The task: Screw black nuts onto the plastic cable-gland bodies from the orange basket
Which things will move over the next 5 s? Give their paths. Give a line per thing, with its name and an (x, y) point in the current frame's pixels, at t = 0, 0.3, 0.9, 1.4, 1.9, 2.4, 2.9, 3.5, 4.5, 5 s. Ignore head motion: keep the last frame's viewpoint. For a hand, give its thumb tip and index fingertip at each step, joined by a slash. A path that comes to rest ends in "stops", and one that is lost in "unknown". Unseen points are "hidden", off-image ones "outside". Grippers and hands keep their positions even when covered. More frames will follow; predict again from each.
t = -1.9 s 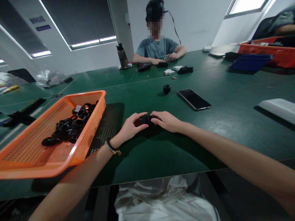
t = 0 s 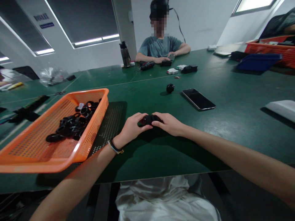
left hand: (152, 127)/(150, 118) (152, 127)/(149, 117) (152, 122)/(151, 117) stops
right hand: (150, 122)/(150, 121) (150, 121)/(150, 121) (151, 122)/(148, 114) (151, 120)/(149, 114) (150, 117)/(149, 114) (152, 125)/(147, 113) (154, 123)/(150, 112) stops

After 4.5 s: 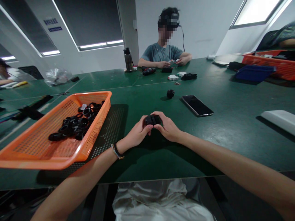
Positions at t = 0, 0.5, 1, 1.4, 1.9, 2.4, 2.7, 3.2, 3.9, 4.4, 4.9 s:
left hand: (154, 124)/(152, 122) (153, 125)/(150, 118) (151, 120)/(151, 123) (152, 121)/(151, 124) (153, 123)/(151, 119) (149, 119)/(151, 124) (150, 122)/(152, 127) (151, 120)/(150, 124) (154, 124)/(150, 119) (151, 120)/(151, 122) (153, 122)/(151, 118)
right hand: (154, 126)/(150, 116) (153, 121)/(150, 117) (154, 124)/(150, 116) (154, 123)/(150, 116) (152, 119)/(150, 117) (153, 123)/(150, 115) (155, 127)/(150, 117) (150, 123)/(149, 117) (151, 118)/(149, 120) (154, 122)/(150, 116) (152, 119)/(150, 117)

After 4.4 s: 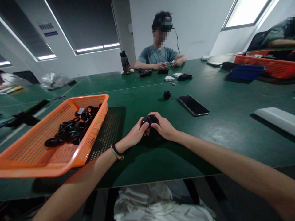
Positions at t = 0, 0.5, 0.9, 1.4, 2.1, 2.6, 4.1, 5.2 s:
black plastic cable gland with nut: (150, 120) (149, 121) (149, 122) (151, 121) (149, 120) (149, 119) (148, 123) (168, 104)
left hand: (149, 122)/(149, 124) (150, 124)/(149, 119) (150, 126)/(147, 120) (147, 122)/(151, 125) (150, 123)/(149, 121) (150, 122)/(147, 118) (149, 126)/(148, 121) (150, 129)/(151, 119)
right hand: (151, 123)/(147, 117) (149, 121)/(148, 119) (149, 119)/(147, 121) (151, 125)/(148, 118) (149, 119)/(148, 120) (150, 119)/(148, 118) (148, 119)/(147, 123) (166, 106)/(168, 98)

